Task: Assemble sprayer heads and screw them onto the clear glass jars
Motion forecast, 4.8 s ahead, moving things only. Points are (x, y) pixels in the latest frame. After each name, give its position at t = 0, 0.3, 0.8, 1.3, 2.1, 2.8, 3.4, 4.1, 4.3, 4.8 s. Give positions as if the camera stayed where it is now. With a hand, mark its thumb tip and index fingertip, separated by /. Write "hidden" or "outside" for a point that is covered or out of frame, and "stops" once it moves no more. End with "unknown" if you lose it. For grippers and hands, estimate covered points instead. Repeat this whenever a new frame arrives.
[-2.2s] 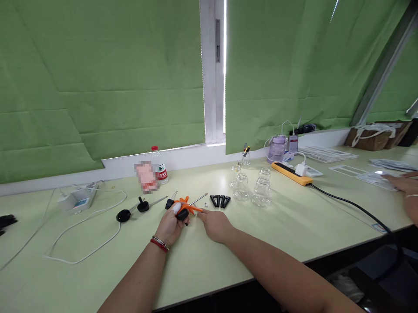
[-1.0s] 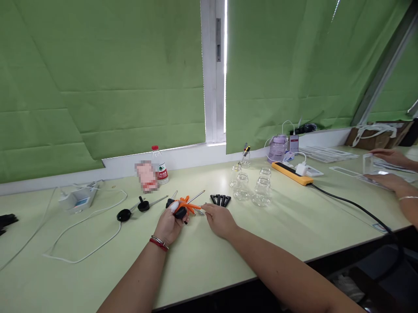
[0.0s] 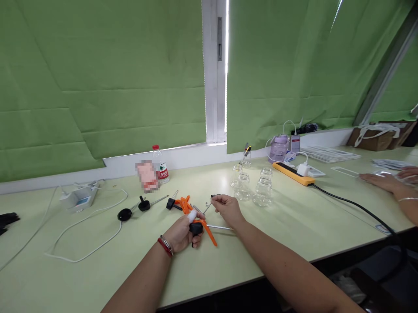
orange and black sprayer head with metal tube: (199, 227) (202, 229) (203, 230) (203, 230) (205, 232) stops
thin metal plunger rod: (208, 208) (207, 208) (205, 213) (207, 212) (207, 213) (206, 213) (204, 215) stops
left hand: (197, 208)/(204, 219) (200, 209)/(208, 220) (202, 210)/(210, 222) (202, 211)/(210, 222) (204, 212)/(211, 223) stops
right hand: (211, 201)/(211, 201) (211, 201)/(212, 200) (206, 210)/(206, 209) (208, 207)/(208, 205) (207, 207)/(209, 205) (207, 207)/(208, 205) (206, 210)/(207, 208) stops

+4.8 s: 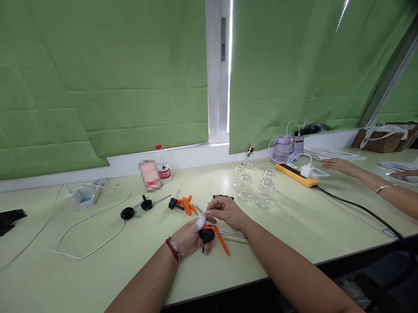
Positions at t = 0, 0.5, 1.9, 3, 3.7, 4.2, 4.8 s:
orange and black sprayer head with metal tube: (208, 232) (208, 231) (203, 223) (198, 213) (199, 217) (198, 215) (194, 211)
left hand: (207, 214)/(215, 221) (205, 214)/(210, 224) (204, 214)/(207, 213) (196, 207)/(200, 208) (209, 229)/(207, 214) (208, 224)/(204, 217) (204, 215)/(199, 213)
right hand: (209, 213)/(209, 211) (207, 219)/(205, 217) (222, 193)/(216, 204) (222, 194)/(212, 204) (211, 209)/(211, 213) (220, 198)/(219, 201) (231, 202)/(231, 204)

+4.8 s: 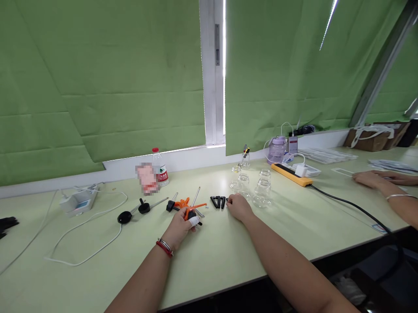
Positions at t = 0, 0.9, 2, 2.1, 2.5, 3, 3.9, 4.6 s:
orange and black sprayer head with metal tube: (191, 213) (187, 209) (188, 211) (188, 212) (188, 212) (188, 210) (192, 204) (194, 204)
black plastic sprayer handle: (229, 201) (210, 212) (206, 217) (206, 217) (206, 218) (204, 217) (200, 215) (203, 223)
left hand: (202, 217)/(197, 215) (193, 208)/(192, 206) (199, 220)/(194, 208) (199, 219)/(194, 208) (200, 219)/(194, 209) (199, 218)/(191, 203) (205, 229)/(193, 195) (209, 236)/(194, 195)
right hand: (228, 203)/(228, 205) (211, 214)/(205, 211) (209, 220)/(205, 219) (209, 220)/(205, 219) (208, 221)/(205, 220) (205, 221)/(202, 218) (202, 222)/(201, 219) (201, 222)/(201, 222)

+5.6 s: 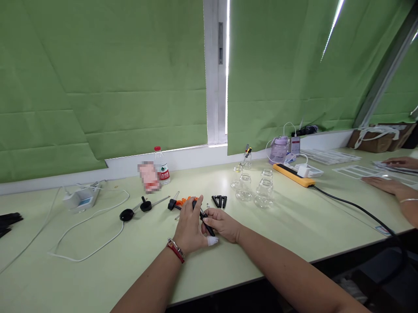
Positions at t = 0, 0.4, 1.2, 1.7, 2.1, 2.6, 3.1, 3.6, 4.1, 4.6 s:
orange and black sprayer head with metal tube: (195, 203) (194, 203) (197, 206) (197, 207) (197, 210) (196, 211) (196, 214) stops
left hand: (214, 238)/(203, 197) (215, 239)/(203, 198) (215, 239)/(206, 201) (216, 239)/(206, 201) (212, 234)/(201, 198) (210, 232)/(198, 198) (208, 234)/(200, 203) stops
right hand: (204, 220)/(202, 221) (204, 220)/(202, 222) (204, 221)/(203, 223) (204, 221)/(202, 223) (214, 203)/(211, 207) (211, 216)/(205, 216) (210, 218)/(208, 220) (213, 220)/(211, 222) (209, 218)/(205, 217) (206, 224)/(200, 226)

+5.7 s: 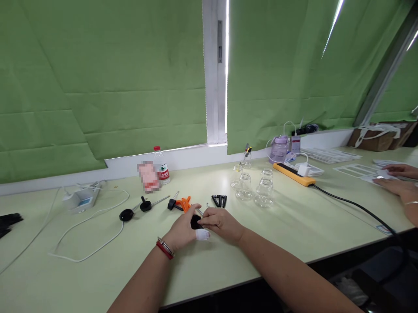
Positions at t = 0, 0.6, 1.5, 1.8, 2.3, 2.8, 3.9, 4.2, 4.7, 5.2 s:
orange and black sprayer head with metal tube: (195, 222) (196, 230) stops
left hand: (206, 234)/(203, 206) (202, 229)/(208, 211) (201, 226)/(206, 214) (200, 226)/(205, 214) (201, 226)/(206, 215) (201, 226)/(206, 215) (200, 226)/(206, 216) stops

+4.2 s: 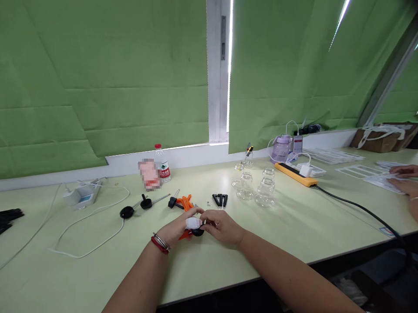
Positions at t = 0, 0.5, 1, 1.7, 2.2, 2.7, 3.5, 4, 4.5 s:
orange and black sprayer head with metal tube: (195, 230) (195, 231) (195, 231) (195, 227) (195, 214) (192, 211) stops
left hand: (202, 223)/(206, 214) (202, 223)/(207, 215) (202, 221)/(207, 215) (202, 216)/(206, 213) (201, 199)/(204, 207) (198, 195)/(201, 205) stops
right hand: (203, 227)/(200, 226) (205, 227)/(201, 226) (205, 227)/(202, 226) (206, 224)/(203, 222) (204, 210)/(200, 207) (199, 208)/(197, 203) (199, 210)/(196, 204) stops

